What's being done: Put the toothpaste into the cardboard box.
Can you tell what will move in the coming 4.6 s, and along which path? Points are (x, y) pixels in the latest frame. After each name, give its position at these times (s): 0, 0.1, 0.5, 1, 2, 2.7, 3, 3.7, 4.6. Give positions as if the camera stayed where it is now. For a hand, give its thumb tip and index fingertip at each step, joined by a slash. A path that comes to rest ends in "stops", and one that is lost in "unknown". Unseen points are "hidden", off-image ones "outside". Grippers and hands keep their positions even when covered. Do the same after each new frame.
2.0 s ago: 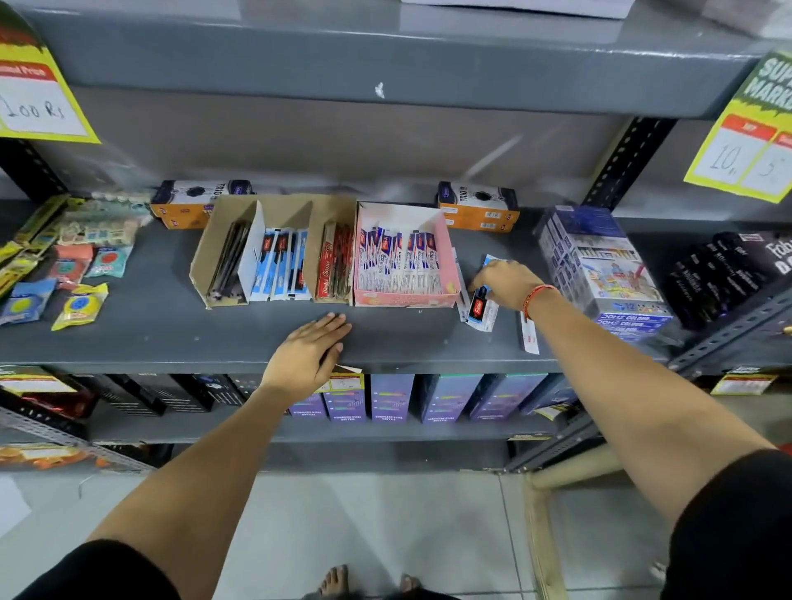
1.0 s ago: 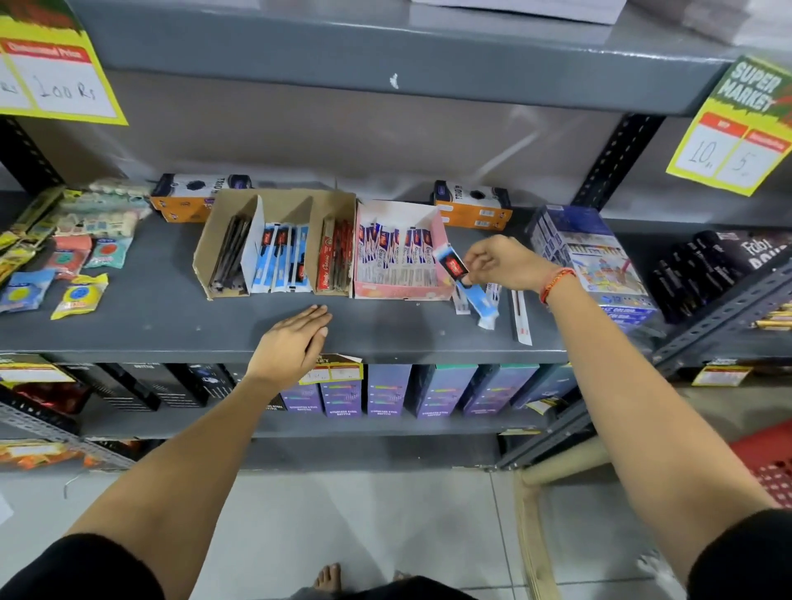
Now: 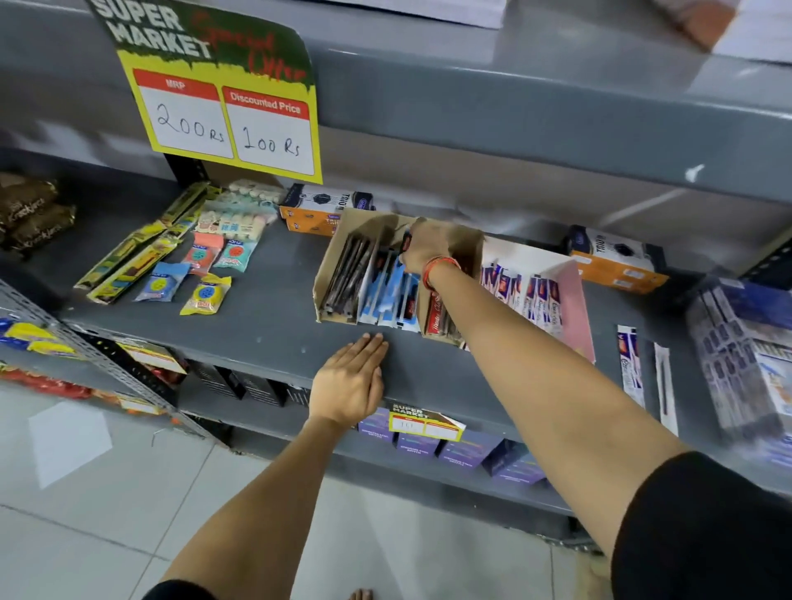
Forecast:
blue toothpaste packet: (410, 292) (411, 300) (410, 308) (410, 305) (397, 218) hidden hidden hidden hidden
left hand: (375, 368)/(380, 353) (376, 368)/(381, 351) (377, 368)/(381, 350) (379, 368)/(382, 351) (379, 369)/(383, 351) (378, 369)/(383, 349) (378, 369)/(384, 350) (378, 370)/(382, 351) (395, 371)/(384, 350)
right hand: (417, 255)/(409, 272) (408, 246)/(401, 257) (407, 262)/(407, 261) (415, 293)/(400, 290) (404, 216)/(402, 212) (419, 252)/(416, 255) (422, 266)/(410, 276) (383, 287)/(390, 267) (601, 328)/(590, 324)

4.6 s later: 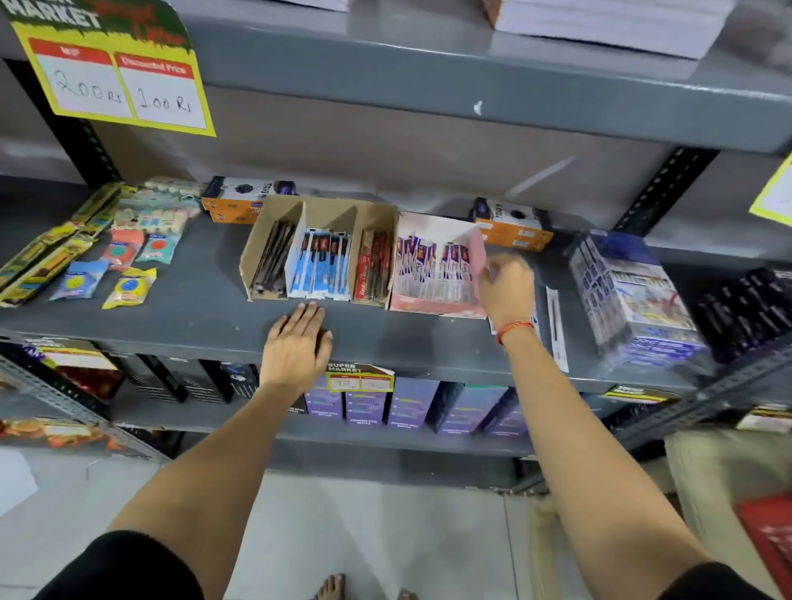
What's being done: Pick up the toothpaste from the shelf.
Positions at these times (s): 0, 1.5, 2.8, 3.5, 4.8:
blue toothpaste packet: hidden (504, 292) (503, 324) (488, 316) (326, 230)
right hand: (492, 271)/(486, 271) (515, 309)/(516, 312) (511, 308)/(497, 308) (511, 313)/(502, 305) (332, 232)/(333, 223)

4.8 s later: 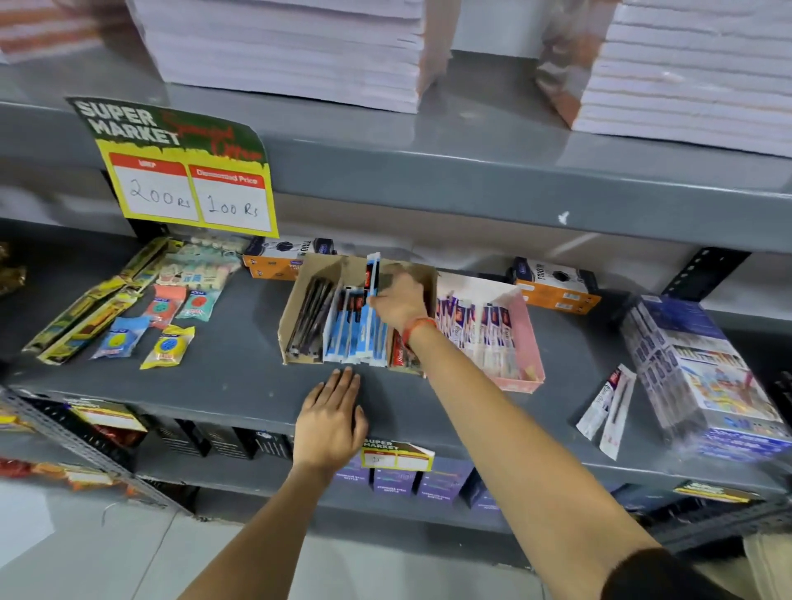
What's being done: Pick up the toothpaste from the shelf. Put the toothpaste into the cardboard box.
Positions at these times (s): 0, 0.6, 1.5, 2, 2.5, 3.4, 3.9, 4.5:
white and purple toothpaste packet: (600, 405) (600, 405) (585, 389) (576, 380) (575, 386) (480, 322) hidden hidden
white and purple toothpaste packet: (618, 412) (618, 412) (618, 412) (618, 412) (618, 412) (618, 412) (618, 412) (624, 389)
right hand: (374, 299)/(374, 288) (364, 302)/(357, 305) (580, 383)/(608, 389) (580, 403)/(594, 400) (572, 386)/(578, 386) (484, 331)/(483, 333) (541, 326)/(537, 331) (616, 398)/(624, 397)

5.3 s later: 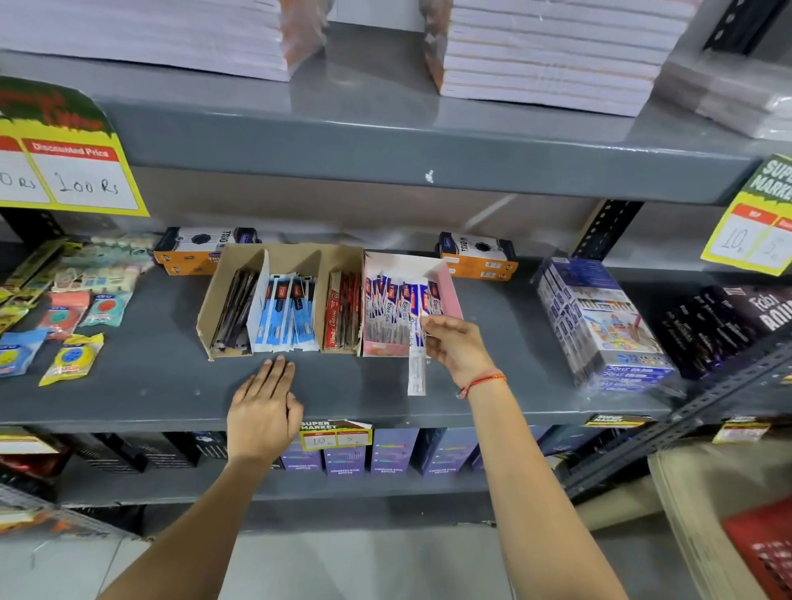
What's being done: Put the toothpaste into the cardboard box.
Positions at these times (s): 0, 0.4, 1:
white and purple toothpaste packet: (417, 341) (414, 289) hidden
right hand: (424, 328)/(416, 323) (424, 293)/(421, 283) (408, 314)/(402, 308)

